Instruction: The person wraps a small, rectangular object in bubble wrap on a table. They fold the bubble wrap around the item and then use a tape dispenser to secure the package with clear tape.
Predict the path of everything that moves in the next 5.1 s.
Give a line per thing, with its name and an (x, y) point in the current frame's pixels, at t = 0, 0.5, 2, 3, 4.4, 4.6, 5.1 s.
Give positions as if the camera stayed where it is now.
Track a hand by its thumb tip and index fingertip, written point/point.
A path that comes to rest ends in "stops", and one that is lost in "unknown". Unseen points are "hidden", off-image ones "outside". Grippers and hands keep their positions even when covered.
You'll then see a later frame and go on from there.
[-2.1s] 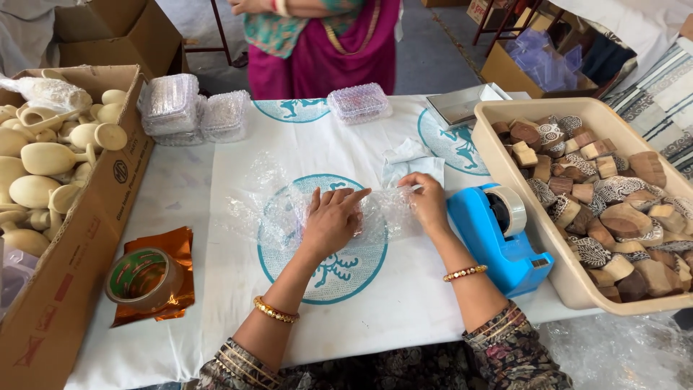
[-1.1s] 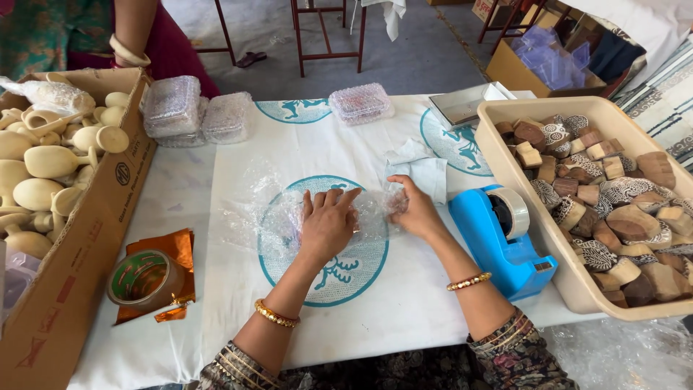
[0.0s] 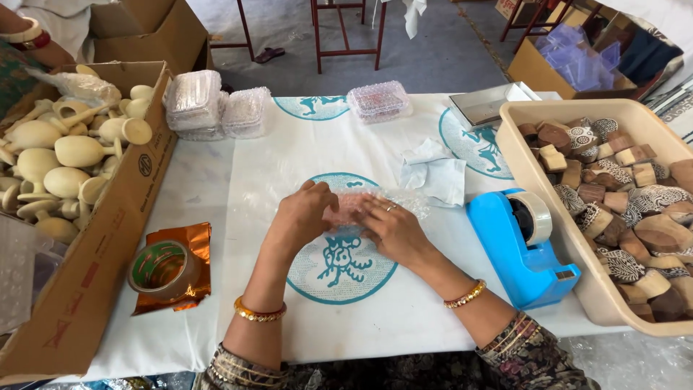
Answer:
left hand: (329, 232)/(336, 211) (288, 204)/(318, 190) (269, 189)/(267, 169) (321, 210)/(332, 208) (350, 222)/(352, 215) (350, 223)/(355, 216) (348, 229)/(363, 209)
right hand: (365, 235)/(353, 214) (364, 233)/(352, 215) (365, 235)/(354, 216) (364, 234)/(360, 203) (370, 230)/(368, 218) (369, 229)/(365, 218) (373, 220)/(366, 205)

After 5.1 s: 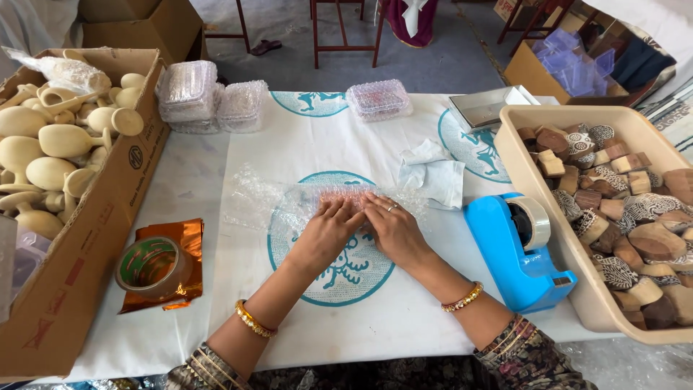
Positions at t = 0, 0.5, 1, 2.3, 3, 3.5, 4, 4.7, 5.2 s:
left hand: (345, 228)/(361, 208) (351, 230)/(353, 214) (341, 226)/(346, 199) (342, 233)/(349, 208) (341, 235)/(334, 193) (341, 228)/(337, 209) (330, 230)/(322, 204) (323, 225)/(322, 217) (339, 223)/(336, 218)
right hand: (371, 220)/(365, 205) (360, 232)/(356, 187) (368, 221)/(355, 195) (351, 237)/(354, 209) (359, 220)/(360, 221) (365, 228)/(366, 204) (375, 218)/(368, 216) (374, 218)/(367, 211) (373, 219)/(371, 218)

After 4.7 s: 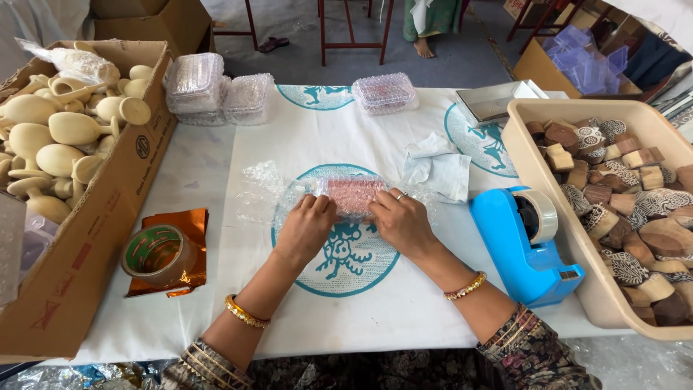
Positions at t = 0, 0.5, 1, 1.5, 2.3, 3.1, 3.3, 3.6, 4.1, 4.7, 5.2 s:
left hand: (327, 219)/(326, 211) (343, 217)/(339, 212) (349, 224)/(346, 198) (345, 219)/(347, 214) (333, 218)/(338, 211) (330, 218)/(333, 214) (333, 218)/(336, 212) (338, 217)/(335, 206) (342, 218)/(350, 205) (343, 215)/(340, 211) (299, 231)/(309, 191)
right hand: (378, 212)/(371, 205) (377, 213)/(375, 211) (363, 224)/(363, 205) (364, 212)/(368, 214) (362, 210)/(362, 216) (362, 212)/(364, 219) (359, 223)/(359, 203) (384, 211)/(386, 206) (382, 216)/(380, 196) (380, 217)/(379, 199) (354, 245)/(343, 202)

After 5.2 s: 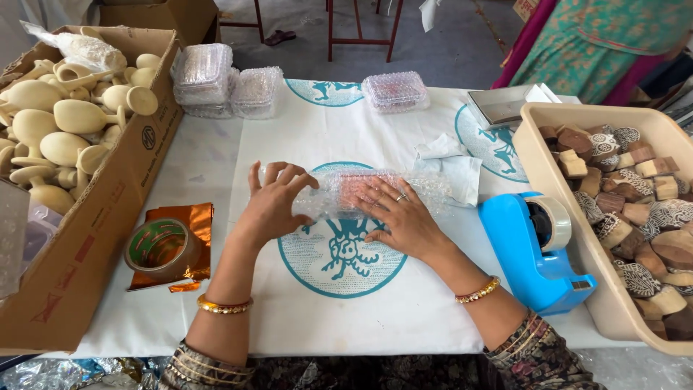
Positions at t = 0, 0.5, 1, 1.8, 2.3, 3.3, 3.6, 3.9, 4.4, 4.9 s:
clear bubble wrap sheet: (357, 192) (358, 192) (361, 189) (363, 189) (361, 189) (378, 188) (386, 188) (391, 184) (385, 186) (390, 189)
left hand: (307, 227)/(319, 187) (287, 197)/(285, 148) (287, 167)/(276, 179) (286, 190)/(293, 177) (285, 198)/(252, 159) (332, 160)/(320, 125) (377, 171)/(369, 136) (377, 190)/(371, 142) (366, 180)/(364, 157) (383, 190)/(376, 150)
right hand: (363, 242)/(352, 198) (345, 233)/(339, 193) (315, 185)/(315, 185) (317, 200)/(312, 195) (317, 209)/(307, 205) (348, 197)/(346, 181) (385, 146)/(380, 142) (374, 156)/(378, 145) (386, 173)/(387, 145) (386, 171)/(393, 144)

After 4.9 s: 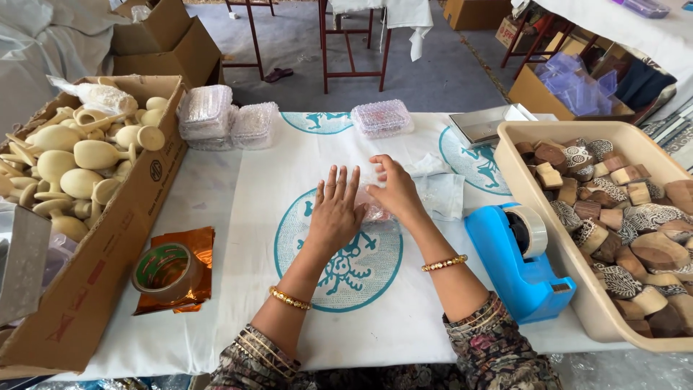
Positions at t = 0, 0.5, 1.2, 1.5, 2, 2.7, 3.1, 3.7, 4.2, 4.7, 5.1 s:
small clear plastic box with pink contents: (363, 207) (364, 207) (362, 208) (359, 207) (361, 209) (362, 210) (361, 207) (359, 204) (368, 224) (368, 227) (367, 234)
clear bubble wrap sheet: (371, 205) (371, 207) (378, 209) (375, 207) (367, 205) (367, 206) (364, 204) (359, 203) (368, 222) (368, 221) (365, 227)
left hand: (364, 206)/(356, 169) (363, 205)/(363, 181) (360, 209)/(367, 185) (359, 211)/(370, 189) (359, 213)/(372, 193) (355, 213)/(370, 202) (372, 232)/(362, 176) (351, 201)/(349, 182) (358, 221)/(347, 207) (358, 196)/(350, 181) (331, 173)/(348, 167)
right hand: (366, 188)/(371, 162) (388, 180)/(390, 166) (407, 214)/(415, 195) (399, 200)/(399, 180) (383, 182)/(378, 171) (373, 211)/(364, 171) (376, 196)/(371, 170) (359, 220)/(359, 173) (369, 199)/(365, 178) (383, 187)/(392, 162) (358, 202)/(368, 169)

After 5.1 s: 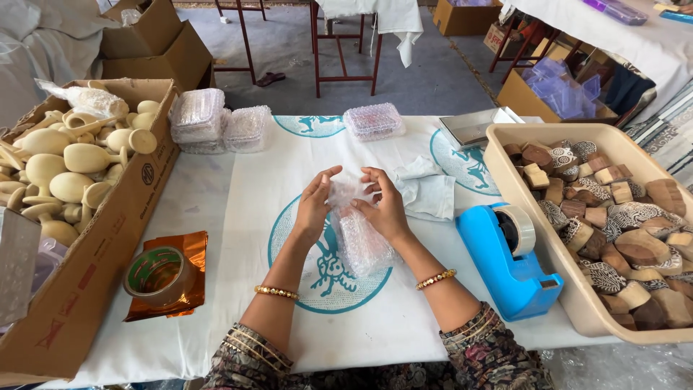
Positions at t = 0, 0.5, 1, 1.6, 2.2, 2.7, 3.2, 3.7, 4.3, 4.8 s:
small clear plastic box with pink contents: (362, 235) (359, 241) (355, 243) (353, 243) (351, 246) stops
clear bubble wrap sheet: (360, 229) (357, 235) (353, 237) (352, 240) (351, 242) stops
left hand: (325, 175)/(341, 169) (345, 193)/(342, 184) (326, 182)/(332, 165) (329, 188)/(329, 169) (328, 175)/(333, 176) (336, 174)/(328, 180) (328, 178)/(332, 177) (340, 180)/(339, 179) (352, 180)/(335, 187) (349, 175)/(341, 179)
right hand: (352, 204)/(362, 171) (352, 205)/(355, 189) (356, 206)/(350, 191) (348, 215)/(343, 209) (336, 226)/(339, 210) (336, 226)/(339, 210) (333, 225)/(341, 214) (345, 225)/(342, 215) stops

